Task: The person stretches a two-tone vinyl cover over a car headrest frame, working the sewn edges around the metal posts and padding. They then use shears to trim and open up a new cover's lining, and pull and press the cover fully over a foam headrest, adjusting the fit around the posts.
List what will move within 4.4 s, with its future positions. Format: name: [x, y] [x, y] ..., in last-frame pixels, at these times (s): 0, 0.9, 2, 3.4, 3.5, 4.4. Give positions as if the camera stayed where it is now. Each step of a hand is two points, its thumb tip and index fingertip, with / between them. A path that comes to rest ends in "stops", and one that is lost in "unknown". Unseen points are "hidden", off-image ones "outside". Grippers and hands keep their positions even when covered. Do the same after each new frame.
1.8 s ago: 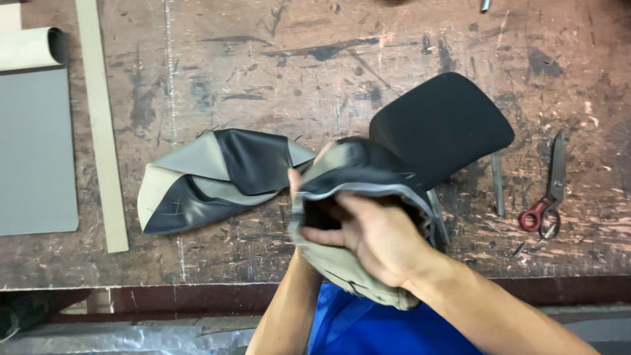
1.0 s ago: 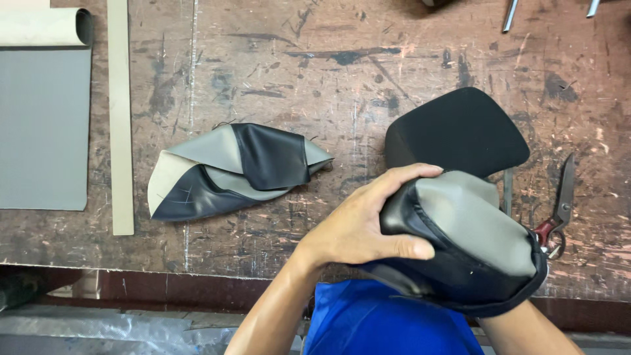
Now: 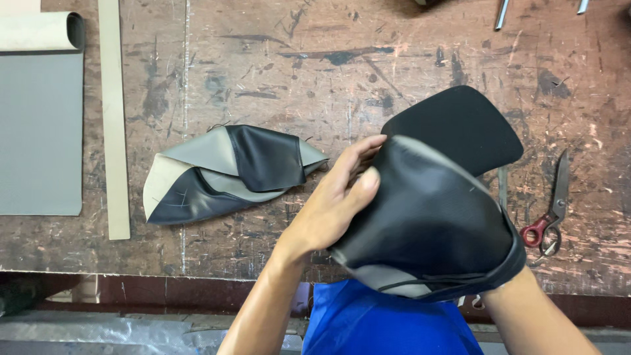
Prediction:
black and gray sewn vinyl headrest cover: [430, 219] [411, 245] [455, 200] [455, 179] [460, 179] [304, 173]
left hand: [376, 176]/[382, 141] [372, 199]/[388, 186] [424, 279]/[412, 232] [367, 222]/[363, 217] [368, 216]/[368, 212] [307, 159]/[304, 139]
right hand: [420, 205]/[407, 171] [401, 224]/[397, 185] [460, 152]/[449, 113] [503, 165]/[492, 126] [496, 155]/[485, 117] [440, 223]/[442, 212]

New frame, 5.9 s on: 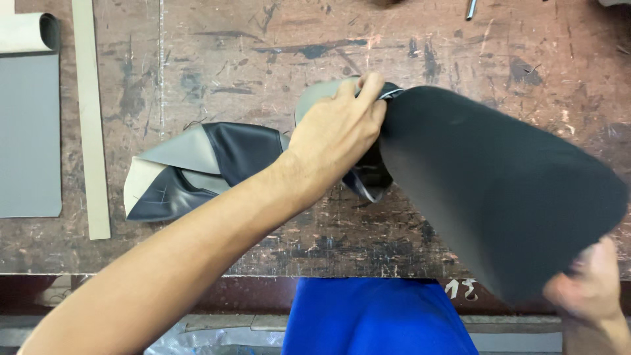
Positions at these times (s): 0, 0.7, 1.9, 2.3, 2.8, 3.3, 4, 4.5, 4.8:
black and gray sewn vinyl headrest cover: [345, 133] [328, 146] [336, 124] [346, 128] [335, 122] [338, 145] [332, 144] [328, 163] [331, 167]
black headrest with metal posts: [498, 187] [430, 155] [429, 162] [444, 147] [432, 171] [417, 114] [400, 176] [375, 208] [333, 156]
left hand: [357, 121]/[362, 101] [348, 141]/[383, 111] [358, 127]/[357, 104] [364, 170]/[352, 158] [348, 152]/[340, 144] [344, 185]/[338, 180] [334, 182]/[330, 175] [326, 193]/[318, 199] [336, 203]/[324, 205]
right hand: [542, 262]/[536, 240] [455, 204]/[479, 165] [427, 170]/[457, 141] [448, 164]/[465, 113] [427, 160]/[423, 132] [481, 164]/[481, 119] [478, 210]/[472, 223] [449, 240]/[432, 229] [485, 200]/[479, 205]

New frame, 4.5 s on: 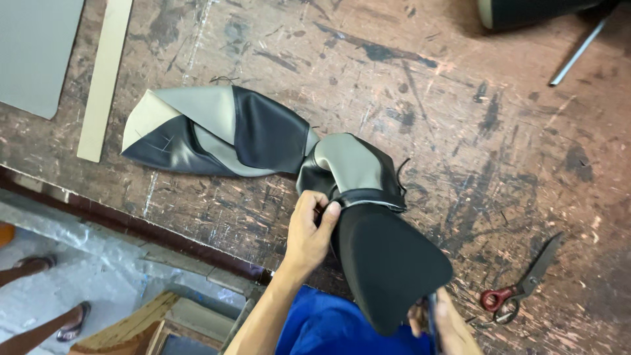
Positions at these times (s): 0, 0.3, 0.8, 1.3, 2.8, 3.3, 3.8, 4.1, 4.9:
black and gray sewn vinyl headrest cover: [350, 176] [352, 182] [352, 202] [366, 237] [372, 196] [381, 194] [370, 200] [374, 209] [429, 346]
black headrest with metal posts: [389, 261] [394, 266] [403, 268] [419, 290] [404, 257] [398, 261] [394, 253] [397, 267] [447, 247]
left hand: [337, 206]/[326, 207] [343, 221]/[330, 217] [353, 253]/[340, 248] [372, 302]/[360, 302] [395, 304]/[367, 267] [381, 289]/[359, 260] [359, 269]/[358, 266] [366, 289]/[367, 285] [381, 312]/[368, 237]
right hand: [433, 290]/[420, 271] [483, 266]/[474, 267] [401, 230]/[404, 224] [441, 299]/[440, 258] [431, 266]/[433, 222] [408, 268]/[438, 224] [408, 260]/[441, 233] [445, 201]/[407, 200] [514, 339]/[514, 202]

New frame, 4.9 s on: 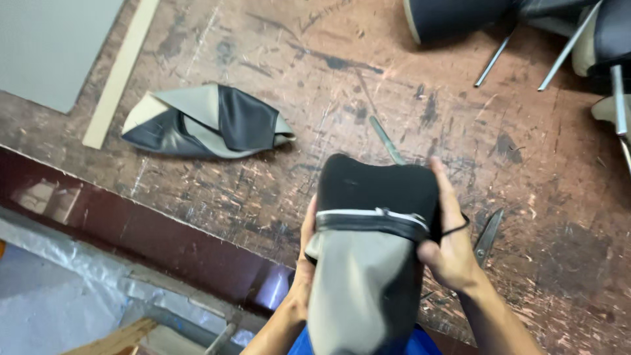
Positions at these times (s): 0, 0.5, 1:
black and gray sewn vinyl headrest cover: [365, 281] [363, 284] [367, 301]
black headrest with metal posts: [378, 192] [382, 224] [405, 258]
left hand: [320, 245]/[318, 195] [357, 270]/[345, 194] [379, 299]/[398, 213]
right hand: [426, 255]/[437, 163] [400, 283]/[429, 188] [396, 313]/[439, 241]

